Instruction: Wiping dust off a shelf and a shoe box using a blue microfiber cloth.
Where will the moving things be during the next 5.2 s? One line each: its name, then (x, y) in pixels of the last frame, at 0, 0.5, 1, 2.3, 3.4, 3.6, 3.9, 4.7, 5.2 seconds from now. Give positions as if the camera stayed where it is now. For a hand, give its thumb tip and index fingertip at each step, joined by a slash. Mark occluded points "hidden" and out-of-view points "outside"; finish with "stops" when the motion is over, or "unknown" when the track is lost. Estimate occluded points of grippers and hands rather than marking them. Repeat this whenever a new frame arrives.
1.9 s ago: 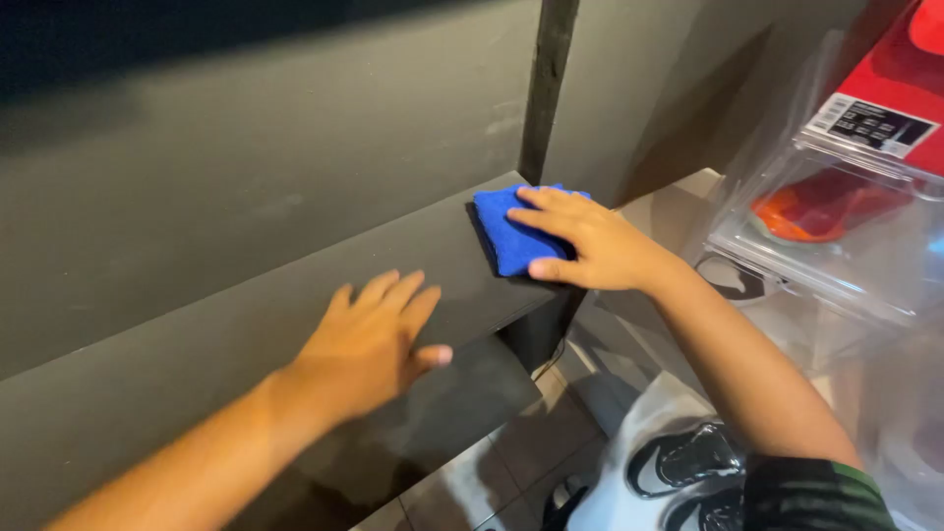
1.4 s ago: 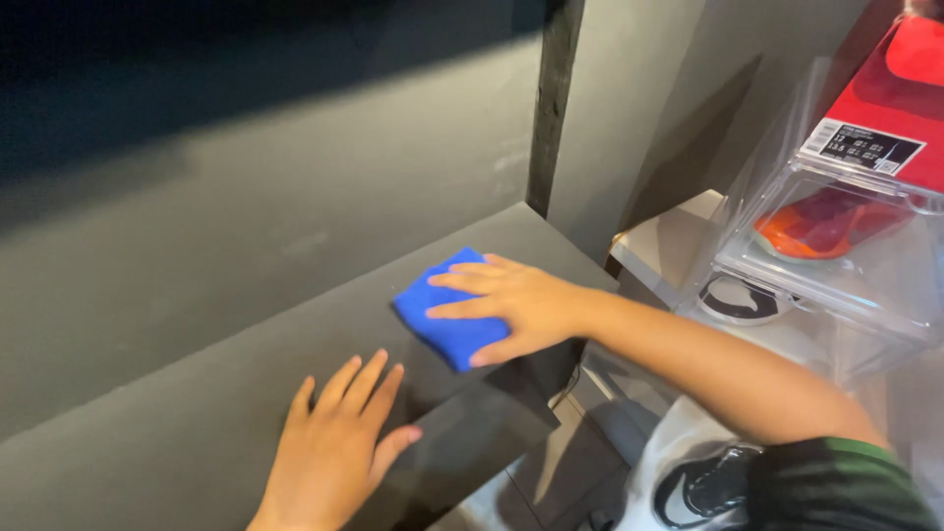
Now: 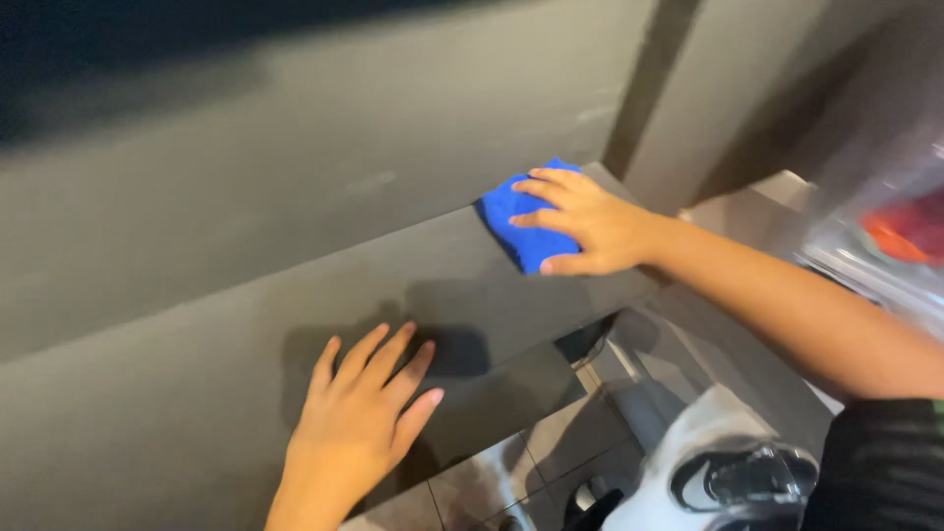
blue microfiber cloth: (531, 215) (510, 224) (491, 239) (364, 280) (397, 290) (400, 340) (422, 404) (321, 343) (416, 250)
left hand: (435, 394)/(427, 349) (362, 398)/(357, 378) (332, 414)/(321, 384) (340, 424)/(328, 393) (409, 437)/(390, 407) (408, 448)/(385, 426) (394, 465)/(361, 458) (336, 442)/(303, 416) (300, 431)/(305, 415)
right hand: (544, 272)/(516, 224) (530, 271)/(488, 233) (509, 285)/(474, 244) (367, 325)/(335, 281) (413, 339)/(374, 292) (429, 397)/(381, 354) (474, 461)/(403, 442) (354, 398)/(299, 362) (432, 290)/(401, 252)

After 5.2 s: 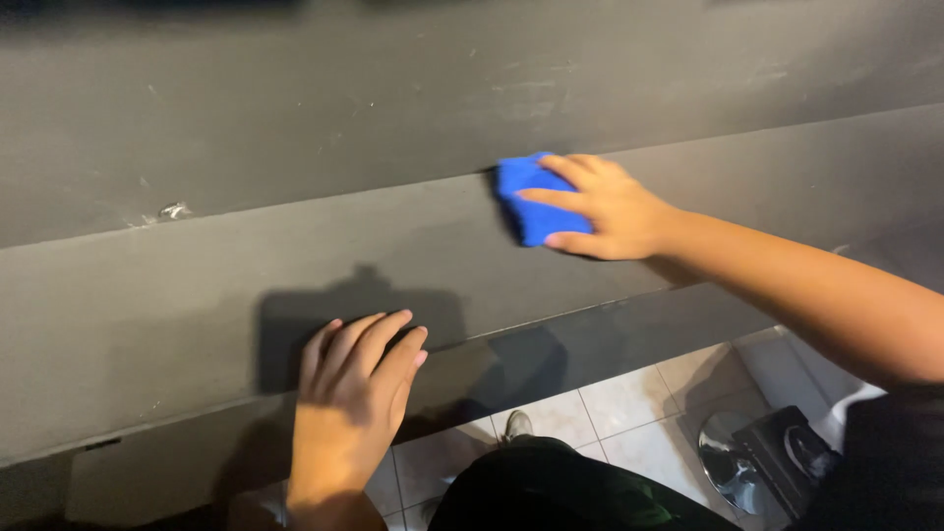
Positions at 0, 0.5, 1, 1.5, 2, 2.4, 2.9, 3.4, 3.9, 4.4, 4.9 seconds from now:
blue microfiber cloth: (541, 198) (516, 281) (504, 226) (413, 297) (373, 286) (297, 255) (234, 275) (202, 229) (95, 242) (90, 295) outside
left hand: (416, 350)/(422, 336) (357, 369)/(349, 355) (367, 357)/(369, 334) (347, 411)/(351, 394) (441, 328)/(432, 258) (349, 287)/(337, 264) (310, 280)/(292, 258) (302, 259)/(278, 199) (166, 274)/(162, 217) (182, 334)/(171, 275) (61, 359)/(25, 299)
right hand: (550, 241)/(525, 197) (554, 332)/(500, 298) (525, 268)/(485, 229) (451, 347)/(392, 313) (451, 356)/(387, 294) (560, 364)/(509, 282) (561, 337)/(520, 272) (497, 352)/(465, 273) (428, 381)/(404, 301) (383, 378)/(365, 328) (375, 390)/(343, 337)

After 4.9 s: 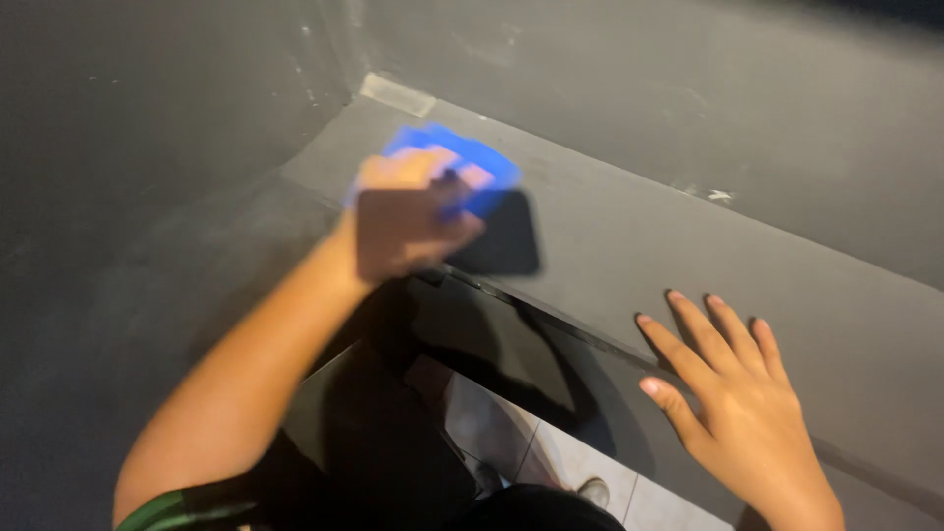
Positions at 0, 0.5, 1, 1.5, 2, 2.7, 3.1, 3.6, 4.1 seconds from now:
blue microfiber cloth: (443, 174) (485, 175) (493, 169) (537, 203) (600, 200) (484, 169) (382, 101) (464, 129) (484, 127)
left hand: (476, 224)/(482, 178) (504, 217)/(525, 186) (509, 208)/(528, 165) (554, 253)/(577, 209) (605, 237)/(645, 201) (495, 205)/(513, 165) (417, 130)/(425, 95) (482, 166)/(508, 130) (508, 171)/(524, 129)
right hand: (649, 384)/(646, 323) (608, 378)/(612, 308) (596, 367)/(605, 302) (599, 342)/(619, 297) (780, 400)/(778, 376) (556, 292)/(555, 217) (469, 248)/(478, 183) (601, 307)/(652, 242) (708, 347)/(736, 281)

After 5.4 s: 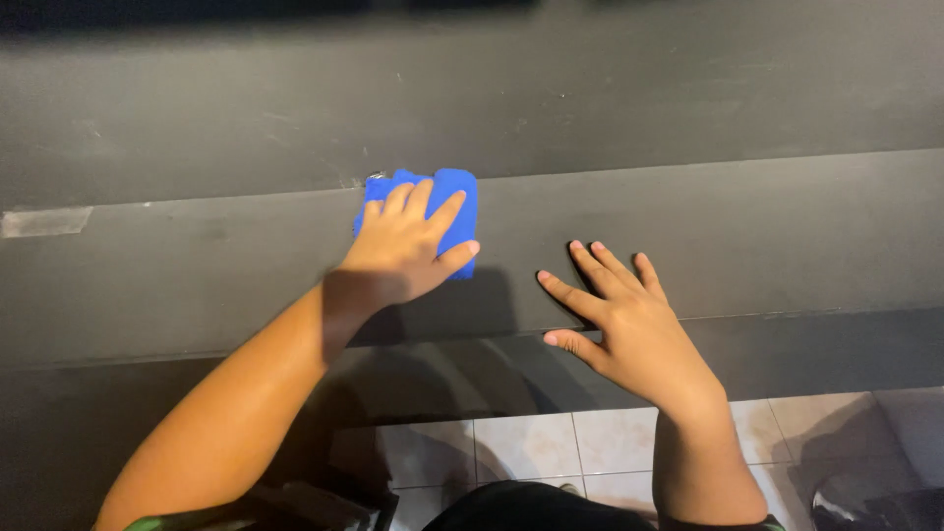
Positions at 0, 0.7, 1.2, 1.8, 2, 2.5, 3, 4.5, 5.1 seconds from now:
blue microfiber cloth: (420, 221) (339, 257) (467, 247) (515, 217) (606, 209) (542, 227) (588, 261) (688, 225) (764, 214)
left hand: (461, 251)/(450, 199) (391, 290)/(377, 237) (489, 270)/(497, 223) (555, 245)/(540, 193) (644, 245)/(632, 191) (580, 256)/(569, 204) (629, 318)/(625, 244) (736, 275)/(731, 216) (809, 262)/(803, 193)
right hand: (546, 339)/(539, 280) (545, 342)/(540, 283) (618, 366)/(606, 318) (752, 312)/(740, 283) (739, 305)/(732, 279) (853, 288)/(844, 279) (870, 297)/(846, 291) (936, 284)/(907, 286) outside

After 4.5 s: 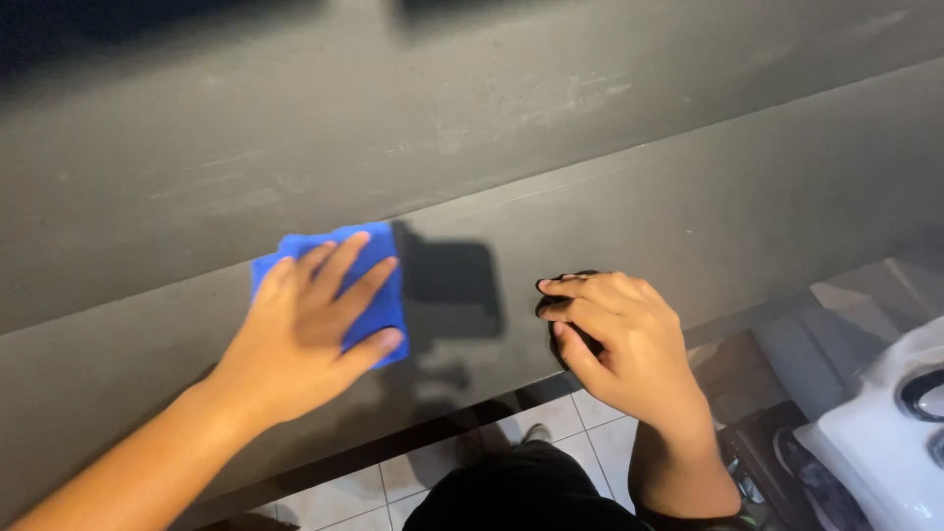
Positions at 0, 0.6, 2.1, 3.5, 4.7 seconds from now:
blue microfiber cloth: (333, 295) (406, 268) (607, 278) (670, 184) (777, 151)
left hand: (397, 339)/(392, 269) (468, 307)/(458, 230) (651, 346)/(663, 259) (717, 214)/(701, 158) (852, 179)/(818, 122)
right hand: (560, 319)/(546, 321) (679, 311)/(658, 300) (799, 262)/(760, 277) outside/(910, 216) outside

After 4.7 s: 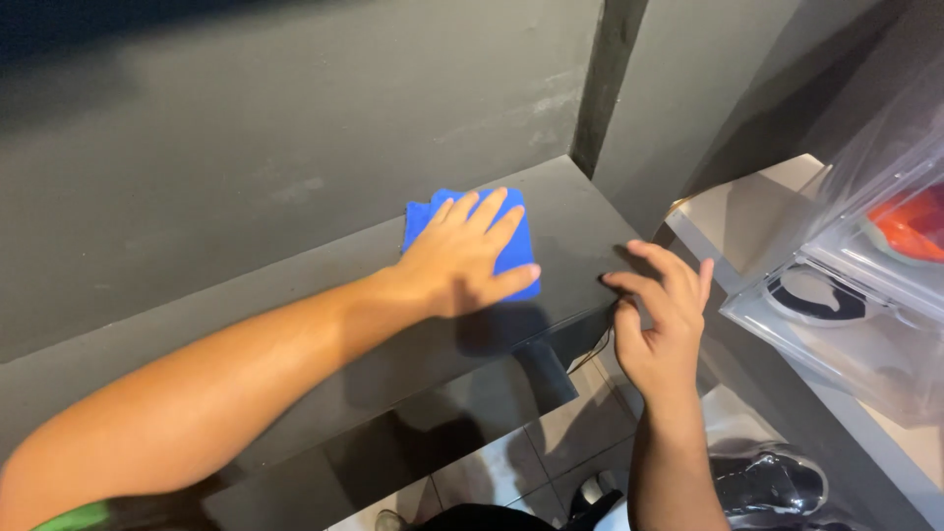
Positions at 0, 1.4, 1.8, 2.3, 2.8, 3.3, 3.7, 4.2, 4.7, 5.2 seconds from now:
blue microfiber cloth: (472, 246) (564, 452) (500, 519) (429, 376) (453, 334) (459, 351) (489, 346) (477, 356) (480, 360) (486, 357)
left hand: (534, 278)/(514, 215) (549, 517)/(636, 463) outside/(486, 473) (417, 387)/(408, 334) (419, 344)/(433, 303) (451, 365)/(456, 336) (438, 426)/(421, 394) (419, 450)/(393, 407) (422, 451)/(398, 404) (422, 456)/(401, 405)
right hand: (624, 294)/(607, 283) (718, 407)/(708, 408) outside/(502, 436) (422, 385)/(452, 357) (474, 366)/(494, 346) (466, 348)/(476, 330) (485, 378)/(486, 357) (479, 389)/(471, 361) (472, 380)/(482, 357) (479, 376)/(474, 341)

